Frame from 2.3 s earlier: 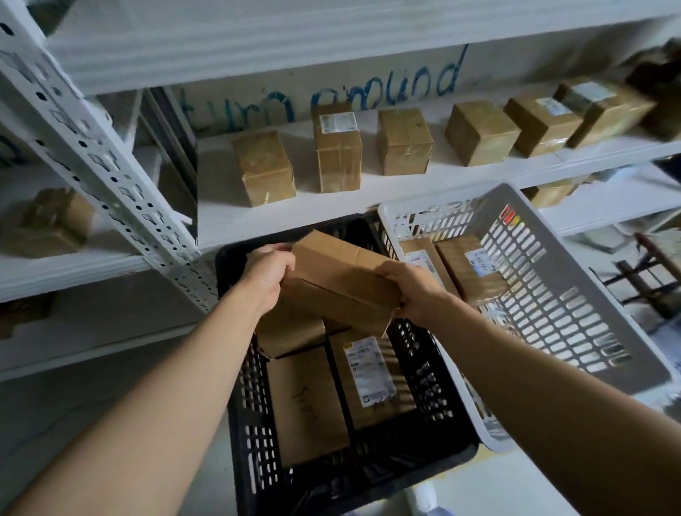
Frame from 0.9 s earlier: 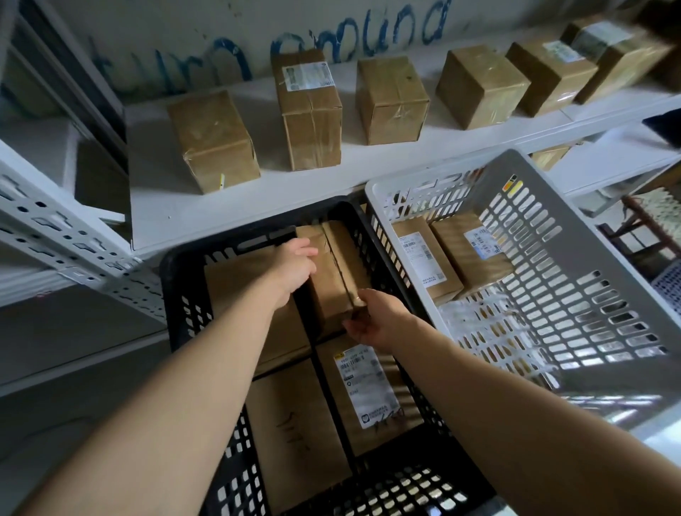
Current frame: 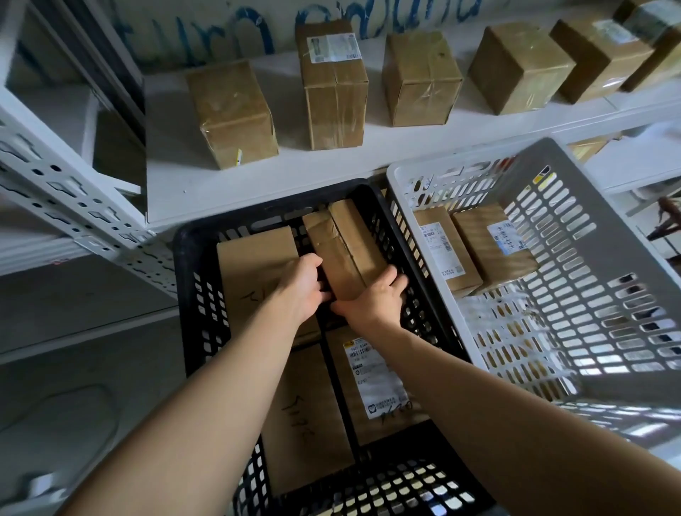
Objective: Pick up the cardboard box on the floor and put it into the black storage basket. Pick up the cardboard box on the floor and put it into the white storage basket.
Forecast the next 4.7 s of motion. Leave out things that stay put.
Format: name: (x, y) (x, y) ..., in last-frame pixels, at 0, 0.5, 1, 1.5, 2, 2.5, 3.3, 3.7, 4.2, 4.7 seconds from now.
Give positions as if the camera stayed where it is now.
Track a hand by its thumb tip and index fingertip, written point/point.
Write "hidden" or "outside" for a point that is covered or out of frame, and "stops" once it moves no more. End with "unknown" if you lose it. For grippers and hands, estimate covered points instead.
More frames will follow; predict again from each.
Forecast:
plain brown cardboard box: (343, 253) (342, 260) (339, 268) (332, 265) (338, 272) (338, 272) (337, 271) (335, 262) (327, 200) (381, 189)
left hand: (320, 264)/(331, 259) (329, 282)/(319, 281) (326, 293)/(314, 285) (314, 269)/(306, 282) (301, 217)/(300, 235) (295, 72)/(319, 102) (321, 261)/(312, 274) (320, 262)/(313, 277) (289, 200)/(274, 233) (303, 211)/(344, 215)
right hand: (331, 306)/(388, 267) (353, 279)/(385, 275) (374, 291)/(367, 281) (369, 277)/(366, 282) (360, 227)/(362, 224) (469, 120)/(430, 124) (361, 255)/(367, 269) (352, 258)/(361, 269) (377, 184)/(398, 189) (445, 171)/(470, 174)

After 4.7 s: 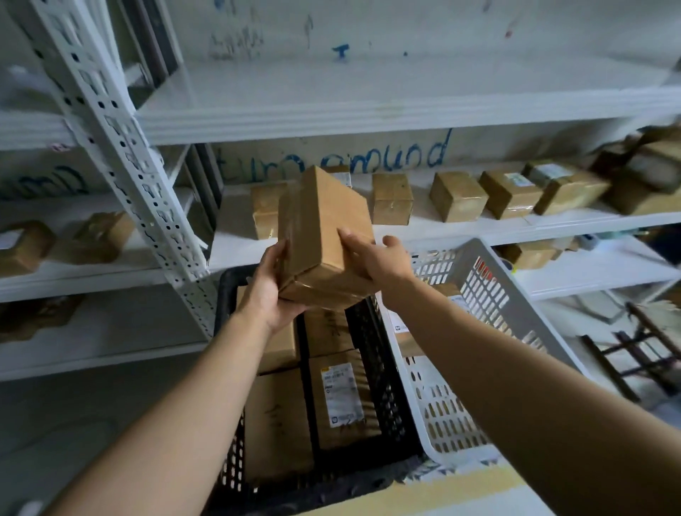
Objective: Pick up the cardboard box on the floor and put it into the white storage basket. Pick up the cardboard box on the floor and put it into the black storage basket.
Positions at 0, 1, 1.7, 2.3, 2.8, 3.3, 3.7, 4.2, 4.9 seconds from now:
plain brown cardboard box: (325, 238) (449, 249) (470, 264) (446, 368) (429, 376) stops
left hand: (289, 241)/(312, 252) (415, 238)/(431, 256) (436, 274)/(441, 274) (423, 379)/(415, 377) (416, 366)/(402, 367) (404, 338)/(399, 342) (476, 241)/(476, 249) outside unknown
right hand: (338, 228)/(371, 239) (489, 214)/(471, 230) (487, 229)/(475, 255) (455, 342)/(456, 365) (437, 357)/(439, 374) (441, 340)/(443, 350) (496, 254)/(485, 272) outside unknown

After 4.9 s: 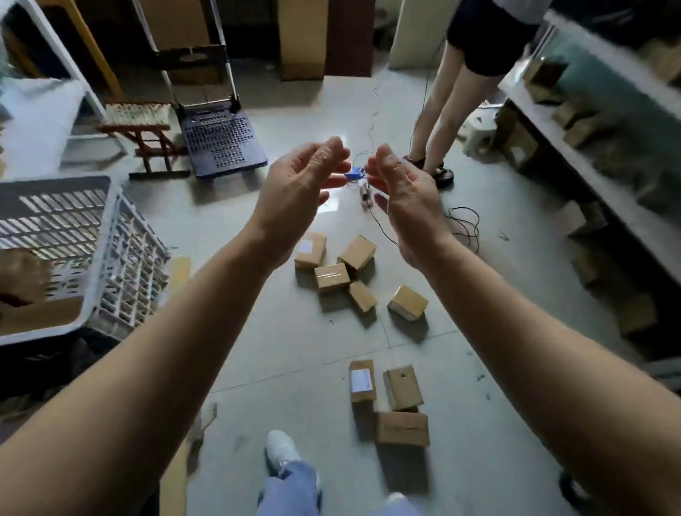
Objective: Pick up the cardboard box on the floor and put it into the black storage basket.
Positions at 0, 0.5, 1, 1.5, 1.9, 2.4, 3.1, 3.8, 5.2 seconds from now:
cardboard box marked 2614: (402, 429) (402, 429) (402, 429) (403, 429) (411, 435) (454, 356) (348, 325) outside outside
left hand: (335, 145)/(354, 160) (472, 308)/(477, 318) (413, 372)/(415, 381) (382, 406)/(377, 413) (391, 413)/(393, 421) (419, 342)/(417, 342) (270, 364)/(237, 304) outside outside
right hand: (380, 152)/(362, 163) (507, 320)/(494, 339) (457, 378)/(451, 393) (421, 410)/(423, 419) (428, 411)/(425, 424) (482, 338)/(471, 339) (405, 249)/(391, 270) outside outside

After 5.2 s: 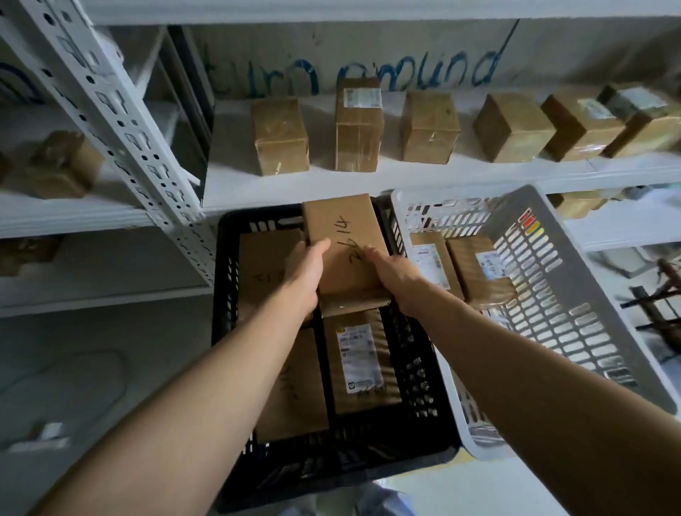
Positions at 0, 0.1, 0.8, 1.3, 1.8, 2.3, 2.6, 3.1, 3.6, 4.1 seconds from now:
cardboard box marked 2614: (347, 253) (348, 253) (340, 264) stops
left hand: (331, 236)/(319, 240) (331, 232)/(318, 244) (321, 250)/(318, 270) (315, 196)/(316, 203) (319, 101)/(365, 113) unknown
right hand: (365, 243)/(369, 267) (365, 239)/(367, 262) (354, 253)/(368, 256) (356, 196)/(357, 199) (413, 133)/(399, 119) unknown

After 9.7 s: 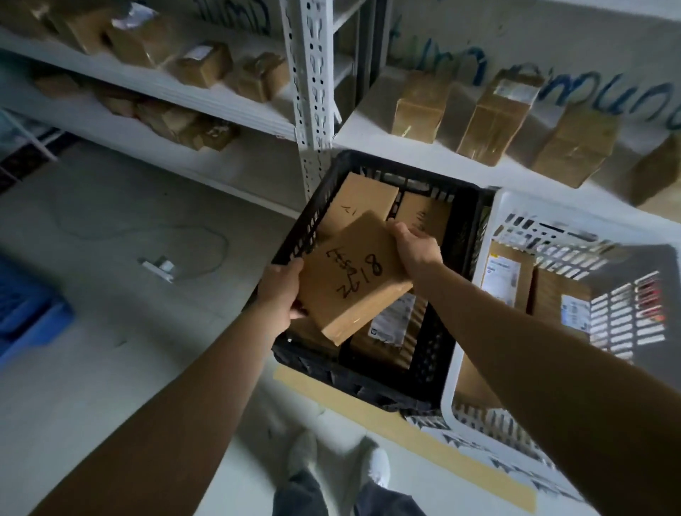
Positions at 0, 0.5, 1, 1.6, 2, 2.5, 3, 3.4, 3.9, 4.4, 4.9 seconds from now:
cardboard box marked 2618: (353, 276) (327, 289) (326, 278) (304, 264) (304, 264) (304, 264) hidden hidden hidden hidden hidden
left hand: (300, 260)/(302, 268) (301, 294)/(299, 295) (304, 284)/(301, 283) (353, 134)/(359, 137) outside unknown
right hand: (389, 217)/(389, 234) (360, 259)/(370, 264) (363, 263)/(362, 264) (418, 120)/(408, 130) outside unknown

